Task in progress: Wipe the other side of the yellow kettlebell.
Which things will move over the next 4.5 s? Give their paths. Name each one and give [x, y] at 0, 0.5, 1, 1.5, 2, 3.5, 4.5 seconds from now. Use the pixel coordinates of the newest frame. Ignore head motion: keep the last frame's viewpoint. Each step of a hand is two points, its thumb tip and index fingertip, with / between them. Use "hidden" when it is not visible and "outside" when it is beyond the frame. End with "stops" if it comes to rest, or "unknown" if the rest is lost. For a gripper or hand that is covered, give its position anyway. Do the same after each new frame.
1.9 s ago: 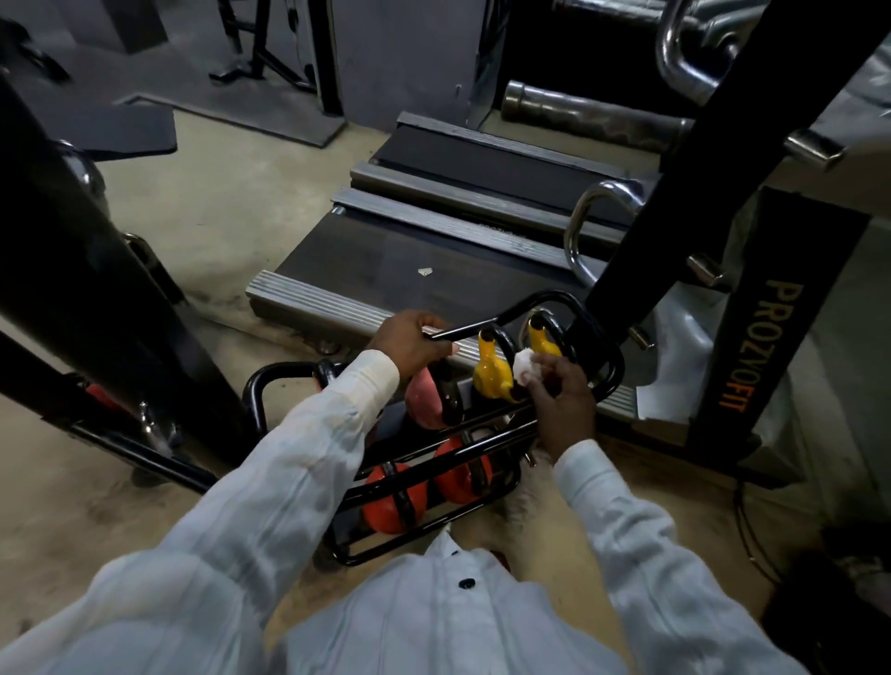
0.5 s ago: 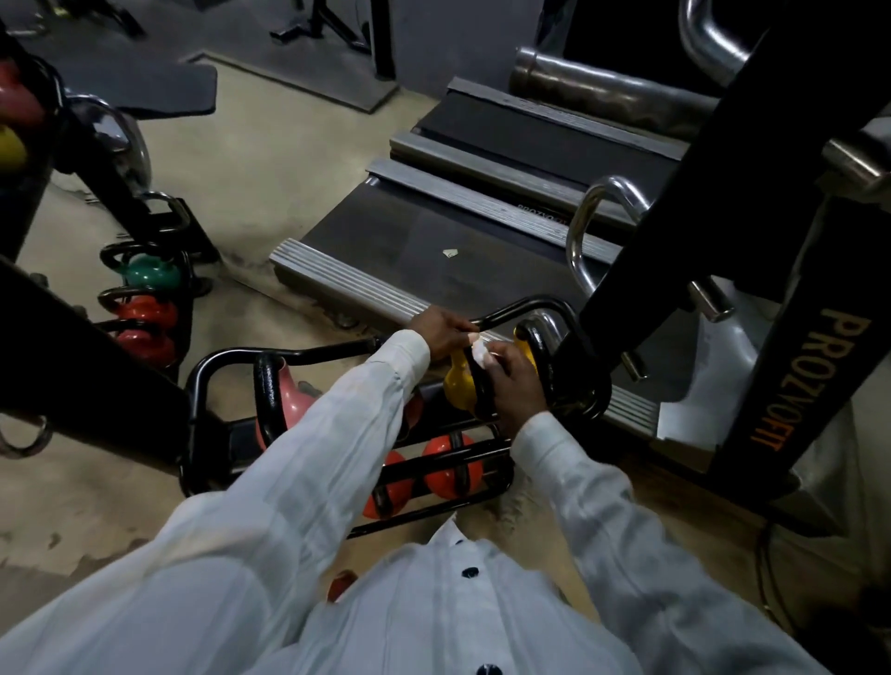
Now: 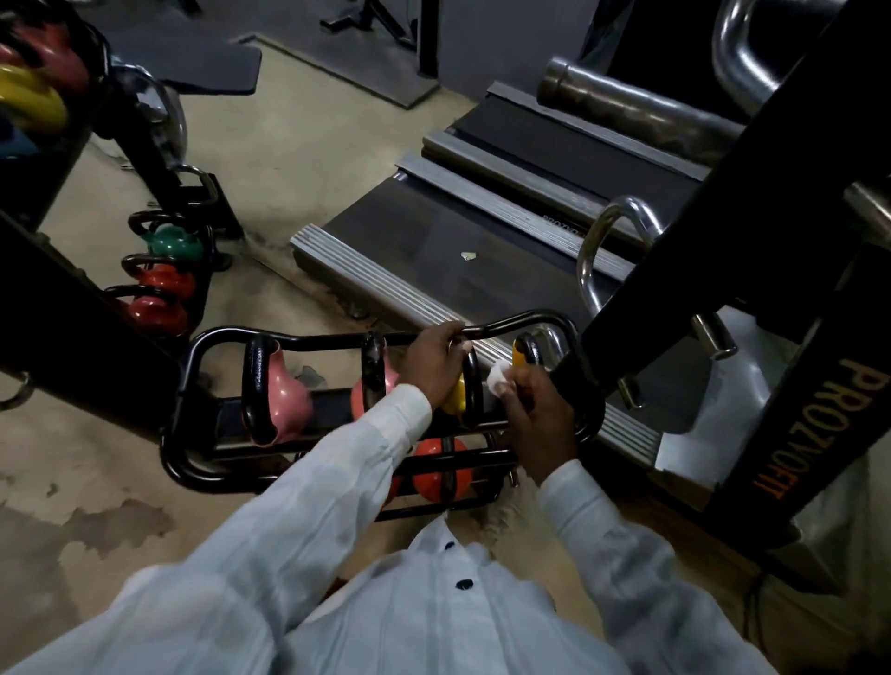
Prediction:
small crumpled white wipe: [498, 376] [454, 334] [459, 329] [453, 332] [459, 374] [476, 348] [474, 362]
left hand: [464, 344]/[464, 329] [459, 427]/[478, 398] [464, 428]/[482, 396] [464, 433]/[480, 396] [476, 422]/[486, 402] [470, 348]/[466, 340] [466, 352]/[462, 340]
right hand: [499, 388]/[501, 383] [455, 338]/[455, 338] [464, 336]/[471, 342] [452, 332]/[459, 341] [439, 373]/[456, 358] [471, 354]/[465, 350] [469, 376]/[478, 354]

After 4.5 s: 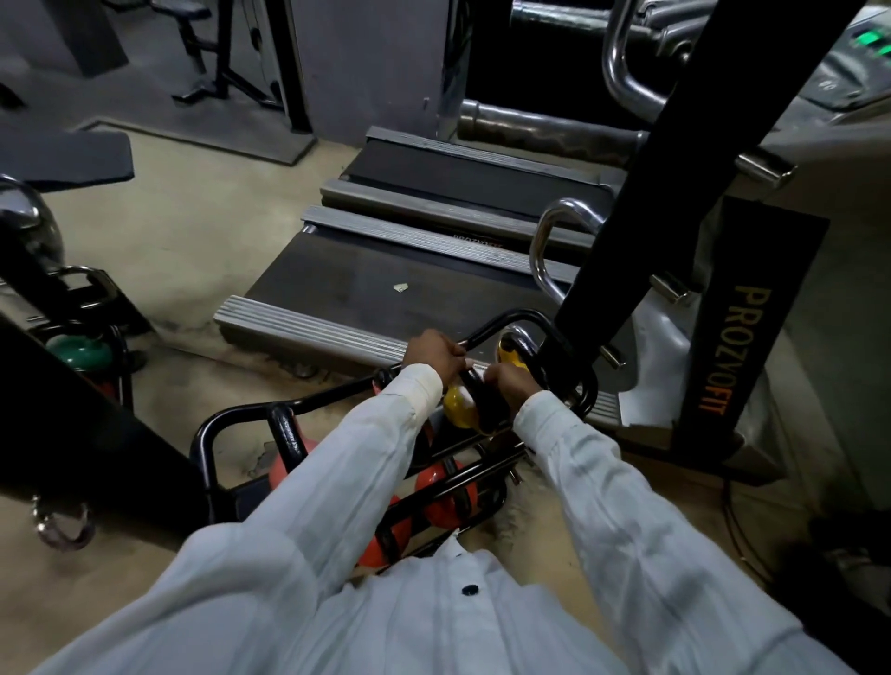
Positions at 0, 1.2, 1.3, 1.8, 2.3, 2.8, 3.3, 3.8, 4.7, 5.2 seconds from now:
small crumpled white wipe: [480, 369] [496, 393] [496, 404] [489, 416] [500, 411] [494, 379] [513, 391] [556, 371] [537, 381] [539, 371]
left hand: [472, 362]/[462, 354] [489, 372]/[467, 366] [488, 370]/[467, 364] [489, 367]/[467, 357] [490, 368]/[465, 359] [487, 369]/[465, 368] [487, 373]/[469, 352] [506, 343]/[498, 329] [540, 347]/[529, 338] [541, 346]/[529, 337]
right hand: [482, 382]/[480, 361] [499, 402]/[489, 396] [502, 411]/[496, 403] [493, 434]/[501, 426] [505, 426]/[496, 411] [503, 383]/[491, 378] [519, 394]/[521, 388] [562, 373]/[559, 366] [539, 394]/[538, 383] [541, 423]/[547, 406]

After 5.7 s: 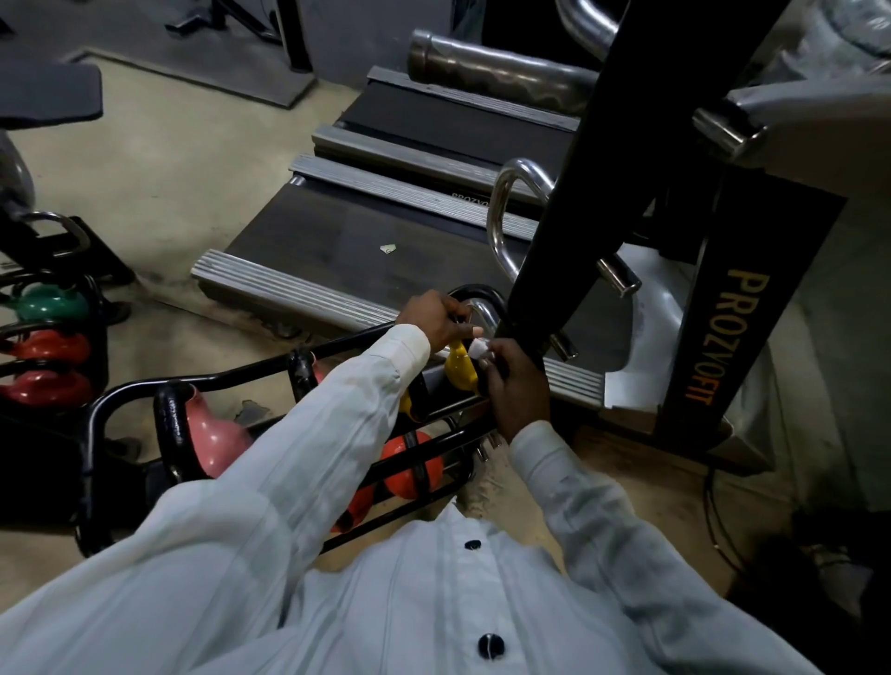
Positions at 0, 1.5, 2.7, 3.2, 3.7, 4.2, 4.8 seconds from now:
small crumpled white wipe: [479, 349] [451, 317] [458, 316] [452, 314] [446, 312] [454, 324] [470, 323]
left hand: [480, 332]/[468, 322] [487, 396]/[490, 384] [482, 379]/[490, 364] [485, 391]/[495, 373] [482, 385]/[488, 370] [491, 386]/[489, 361] [491, 388]/[493, 379]
right hand: [485, 361]/[481, 353] [462, 322]/[462, 326] [466, 317]/[471, 318] [449, 338]/[445, 331] [448, 310]/[451, 320] [456, 331]/[457, 338] [480, 328]/[472, 333]

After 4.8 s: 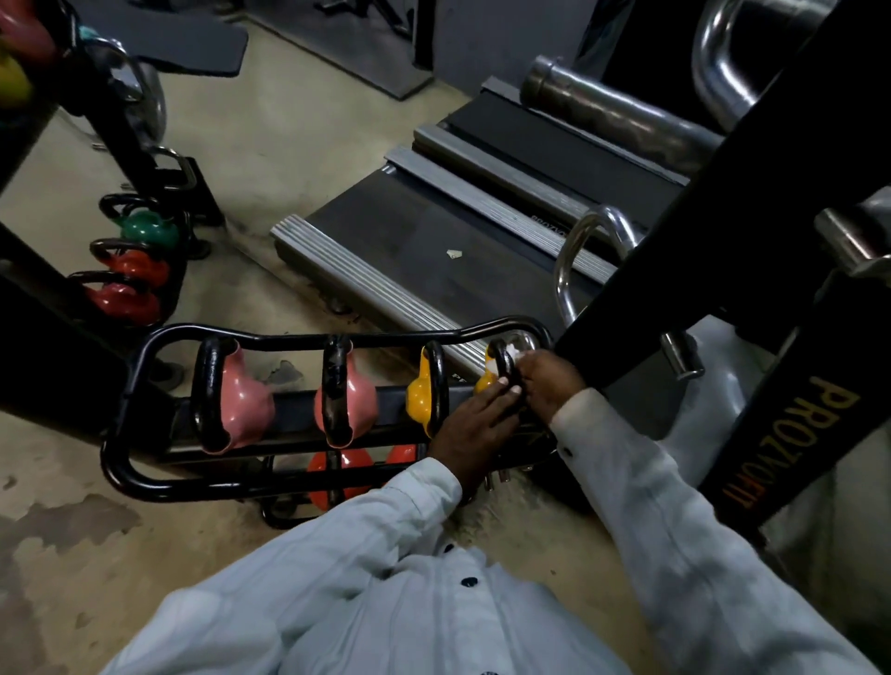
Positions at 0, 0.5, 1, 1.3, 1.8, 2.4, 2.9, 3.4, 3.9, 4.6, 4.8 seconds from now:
small crumpled white wipe: [510, 356] [489, 345] [498, 348] [504, 349] [501, 361] [504, 399] [490, 370] [503, 375] [512, 403] [507, 411] [503, 395]
left hand: [513, 427]/[517, 418] [518, 428]/[521, 407] [508, 426]/[517, 410] [508, 400]/[512, 381] [503, 345]/[508, 341] [507, 344]/[506, 340] [507, 350]/[505, 339] [512, 350]/[505, 341] [514, 361]/[504, 342] [515, 365]/[509, 340] [521, 371]/[509, 343]
right hand: [519, 363]/[509, 367] [492, 340]/[490, 344] [479, 363]/[489, 358] [497, 365]/[518, 353] [491, 368]/[505, 358] [494, 416]/[509, 407] [509, 369]/[504, 373] [492, 386]/[504, 381] [517, 416]/[514, 401] [507, 420]/[514, 411] [495, 413]/[508, 411]

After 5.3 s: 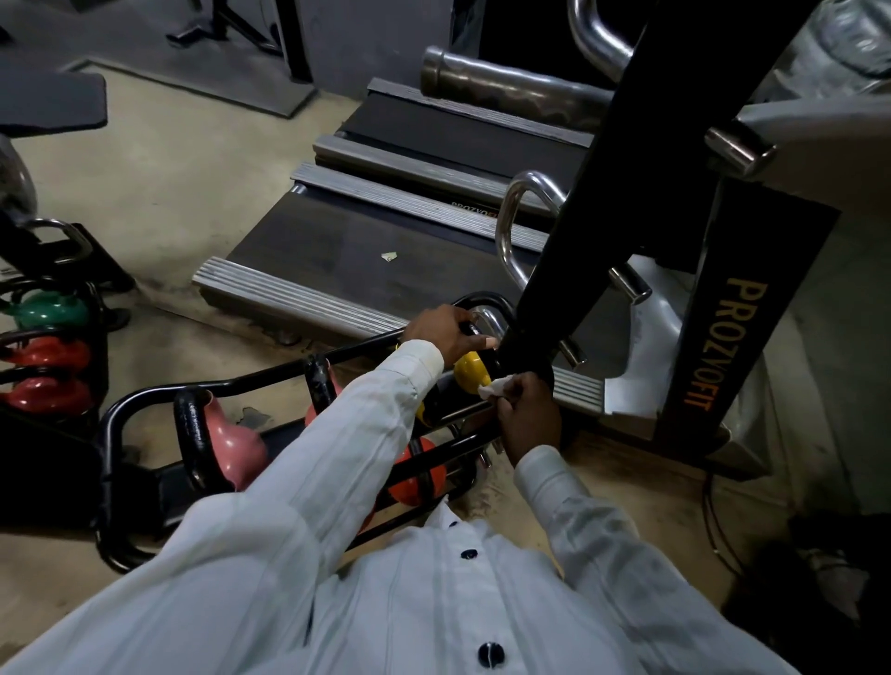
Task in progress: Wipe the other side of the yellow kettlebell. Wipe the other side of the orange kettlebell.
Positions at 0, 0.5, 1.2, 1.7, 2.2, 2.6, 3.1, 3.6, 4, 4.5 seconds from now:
small crumpled white wipe: [494, 388] [497, 390] [505, 362] [475, 467] [385, 602] [343, 578] [340, 523] [335, 517] [340, 533] [335, 534]
left hand: [496, 340]/[472, 323] [495, 340]/[472, 321] [492, 337]/[480, 324] [428, 452]/[445, 431] [311, 627]/[326, 602] [293, 595]/[302, 581] [331, 511]/[338, 497] stops
right hand: [503, 402]/[506, 392] [500, 391]/[494, 357] [508, 369]/[505, 349] [477, 474]/[476, 459] [397, 614]/[387, 585] [345, 580]/[350, 572] [345, 520]/[345, 520] [339, 522]/[342, 521] [346, 538]/[340, 533] [342, 541]/[338, 532]

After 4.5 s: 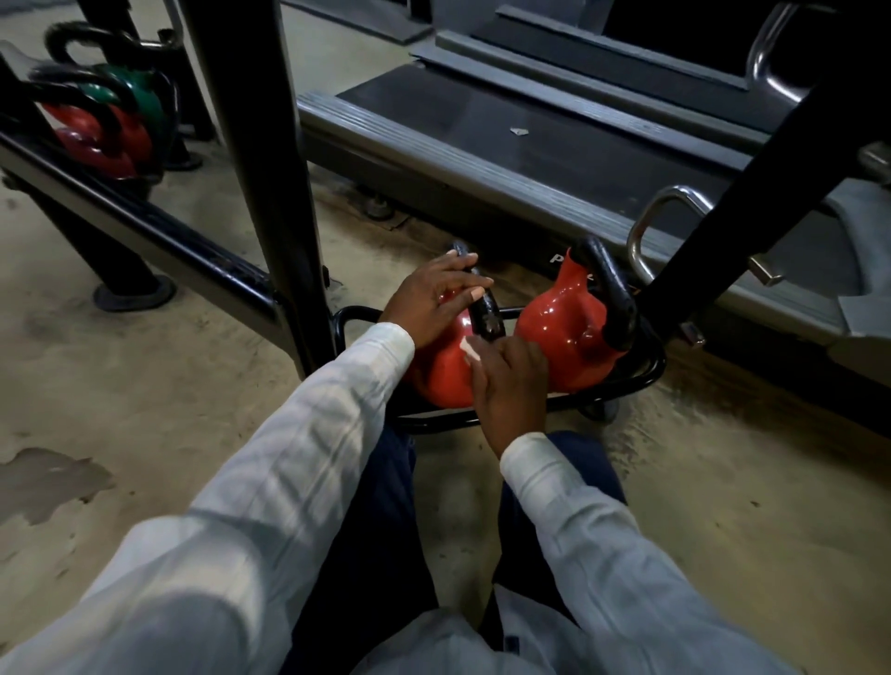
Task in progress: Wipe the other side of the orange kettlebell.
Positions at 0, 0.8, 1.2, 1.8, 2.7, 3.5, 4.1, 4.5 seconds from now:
small crumpled white wipe: [469, 348] [504, 332] [484, 303] [470, 317] [456, 252] [437, 270] [443, 256] [446, 274]
left hand: [476, 292]/[487, 281] [477, 291]/[486, 278] [462, 293]/[470, 266] [494, 375]/[502, 344] [489, 311]/[493, 295] [488, 313]/[489, 298] [490, 319]/[493, 299] [490, 322]/[491, 302]
right hand: [480, 359]/[473, 347] [508, 343]/[503, 335] [488, 303]/[488, 299] [466, 305]/[469, 300] [457, 247]/[468, 255] [420, 262]/[422, 252] [439, 250]/[444, 249] [444, 256]/[447, 259]

